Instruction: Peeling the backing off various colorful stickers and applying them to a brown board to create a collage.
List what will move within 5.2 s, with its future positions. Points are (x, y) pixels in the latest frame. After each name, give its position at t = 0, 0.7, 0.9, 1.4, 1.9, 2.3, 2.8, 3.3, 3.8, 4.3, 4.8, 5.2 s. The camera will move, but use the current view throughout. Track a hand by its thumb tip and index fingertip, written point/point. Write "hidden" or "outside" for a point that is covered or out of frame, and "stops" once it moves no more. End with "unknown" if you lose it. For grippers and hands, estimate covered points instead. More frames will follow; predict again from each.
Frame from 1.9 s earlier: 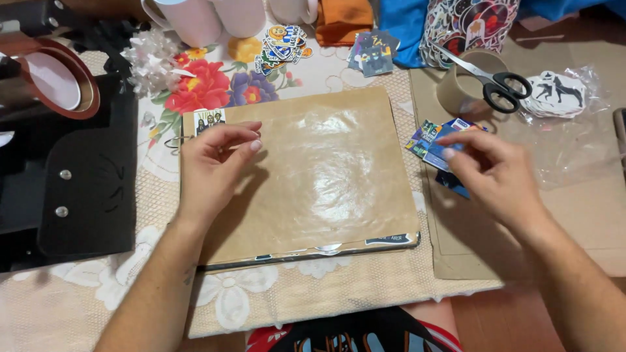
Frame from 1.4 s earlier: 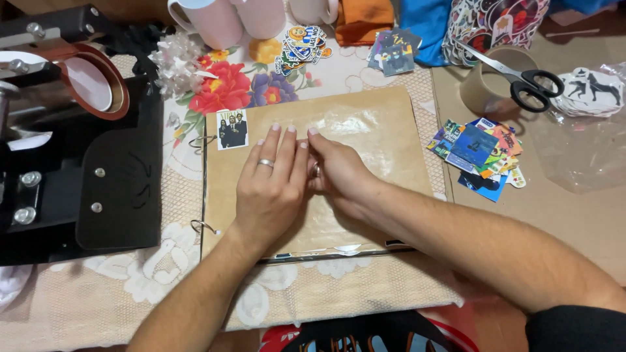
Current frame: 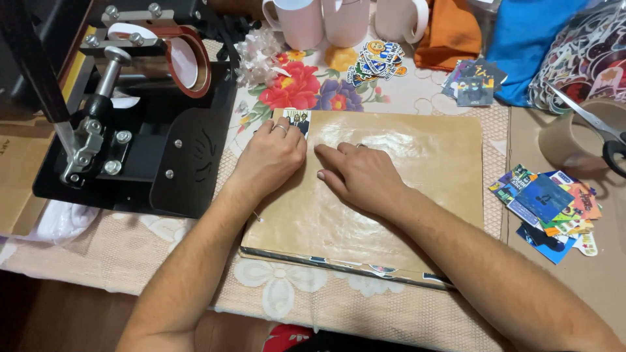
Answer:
band photo sticker with white border: (295, 125) (296, 117) (294, 113) (260, 86) (344, 148) (367, 177) (357, 177) (361, 175) (370, 172) (362, 176) (375, 171) (364, 176)
left hand: (299, 143)/(294, 139) (283, 120)/(283, 121) (285, 114)/(276, 121) (243, 87)/(234, 97) (323, 140)/(332, 133) (354, 161)/(352, 151) (367, 180)/(354, 166) (365, 175)/(354, 136) (353, 177)/(351, 128) (369, 175)/(364, 178) (362, 178)/(368, 178) (359, 178)/(350, 183)
right hand: (321, 170)/(320, 150) (319, 175)/(320, 148) (317, 175)/(321, 147) (317, 177)/(320, 150) (364, 106)/(351, 133) (364, 159)/(382, 186) (366, 163)/(381, 191) (371, 159)/(385, 189) (379, 155)/(395, 185) (374, 162)/(386, 188) (387, 154)/(401, 184) (377, 161)/(390, 186)

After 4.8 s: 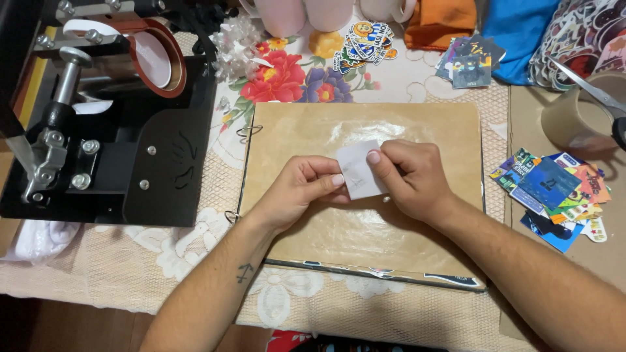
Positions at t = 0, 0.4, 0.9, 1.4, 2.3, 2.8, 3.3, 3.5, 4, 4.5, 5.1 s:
band photo sticker with white border: (362, 169) (351, 174) (368, 158) (381, 125) (555, 187) stops
brown ring-bound sticker album: (362, 192) (362, 192) (362, 192) (362, 192) (362, 192) (362, 192) (358, 197) (356, 197) (351, 194) (358, 196) (498, 169)
left hand: (349, 177)/(355, 177) (347, 175)/(339, 181) (338, 170)/(350, 160) (325, 157)/(325, 132) (388, 243)/(357, 154) (395, 269)/(397, 223) (354, 242)/(360, 233) (185, 188)/(186, 209) outside/(6, 269) outside (215, 221)/(186, 248)
right hand: (374, 150)/(391, 181) (363, 158)/(379, 184) (381, 140)/(399, 171) (398, 124)/(397, 127) (372, 250)/(353, 227) (496, 184)/(478, 167) (609, 169)/(587, 190) (567, 148)/(550, 174) (256, 143)/(257, 134) (244, 108)/(255, 109) outside

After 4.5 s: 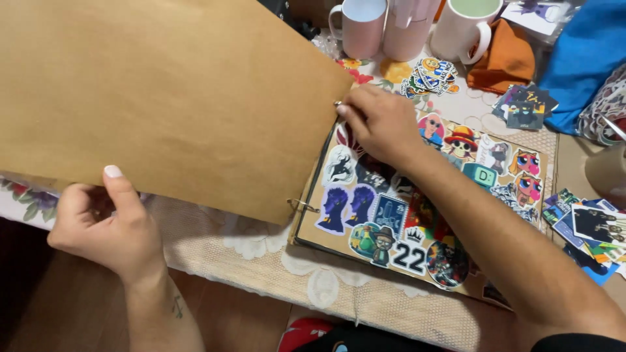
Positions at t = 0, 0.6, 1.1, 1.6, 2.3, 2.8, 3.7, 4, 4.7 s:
brown ring-bound sticker album: (423, 200) (576, 181) outside (466, 165) (408, 183) (404, 187) (394, 180) stops
bald man in sunglasses sticker with banner: (526, 271) (526, 271) (526, 271) (526, 271) (526, 271) (526, 271) (526, 271) (499, 249) (524, 251)
left hand: (105, 169)/(114, 202) (324, 191)/(300, 208) (551, 256)/(552, 139) (548, 226)/(569, 177) (379, 223)/(402, 209) (541, 283)/(562, 275) (470, 245)/(489, 202) (453, 286)/(482, 210) (447, 282)/(486, 213)
right hand: (342, 107)/(348, 110) outside outside unknown

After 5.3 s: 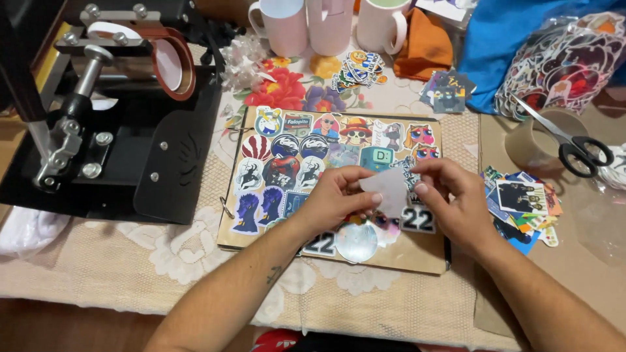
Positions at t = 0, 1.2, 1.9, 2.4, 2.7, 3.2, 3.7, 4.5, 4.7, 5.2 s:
bald man in sunglasses sticker with banner: (385, 191) (385, 204) (387, 205) (393, 201) (392, 206) (400, 197) (519, 193) stops
left hand: (381, 200)/(381, 184) (384, 214)/(381, 210) (386, 221)/(383, 186) (377, 204)/(381, 167) (386, 220)/(384, 171) (371, 192)/(372, 147) (375, 197)/(372, 165) (361, 182)/(365, 142) (368, 187)/(366, 146) (390, 223)/(395, 202)
right hand: (417, 185)/(414, 172) (394, 202)/(402, 220) (394, 202)/(403, 222) (402, 197)/(410, 217) (397, 205)/(406, 224) (413, 192)/(415, 207) (499, 220)/(510, 203) (384, 175)/(374, 161) (385, 168)/(377, 153) (405, 157)/(391, 157)

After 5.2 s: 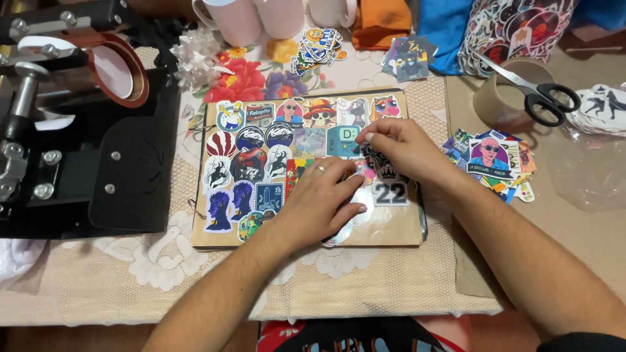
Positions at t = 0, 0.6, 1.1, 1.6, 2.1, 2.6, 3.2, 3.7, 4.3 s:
number 22 sticker with crown: (390, 188) (388, 191) (389, 170) (338, 150) (338, 168) (336, 163) (335, 165) (339, 163) (406, 124)
left hand: (362, 204)/(365, 182) (368, 231)/(363, 186) (368, 232)/(361, 186) (328, 160)/(332, 159) (323, 154)/(327, 145) (328, 156)/(330, 140) (338, 169)/(323, 140) (342, 174)/(326, 140) (329, 162)/(321, 135)
right hand: (370, 133)/(356, 136) (385, 220)/(392, 188) (400, 174)/(412, 177) (344, 174)/(347, 175) (342, 182)/(348, 188) (349, 161)/(346, 166) (351, 164)/(349, 172) (355, 160)/(354, 169) (429, 130)/(430, 135)

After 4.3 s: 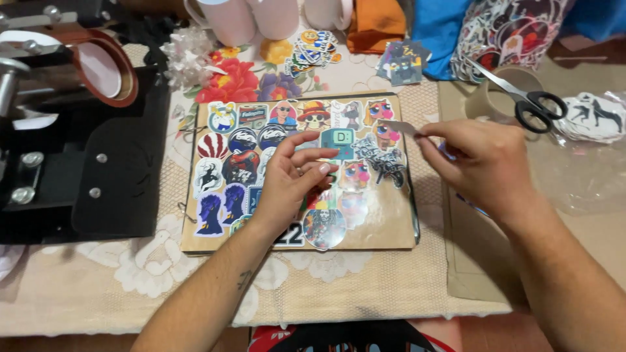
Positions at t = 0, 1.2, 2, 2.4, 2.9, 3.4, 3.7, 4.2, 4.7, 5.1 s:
number 22 sticker with crown: (403, 128) (483, 158) stops
red, yellow and green rectangular sticker: (324, 174) (324, 174) (324, 174) (327, 181) (311, 156) (329, 175) (330, 180) (327, 182) (348, 162) (463, 160)
left hand: (326, 165)/(318, 137) (331, 180)/(335, 163) (310, 210)/(310, 205) (310, 200)/(312, 191) (299, 165)/(300, 171) (319, 163)/(319, 156) (341, 188)/(330, 167) (332, 187)/(322, 155) (312, 184)/(315, 155) (320, 192)/(315, 166)
right hand: (426, 134)/(427, 139) (363, 152)/(368, 159) (348, 190)/(345, 187) (348, 193)/(351, 186) (342, 188)/(353, 179) (341, 186)/(345, 192) (343, 183)/(350, 192) (344, 183)/(357, 195) (367, 164)/(377, 170) (482, 170)/(495, 174)

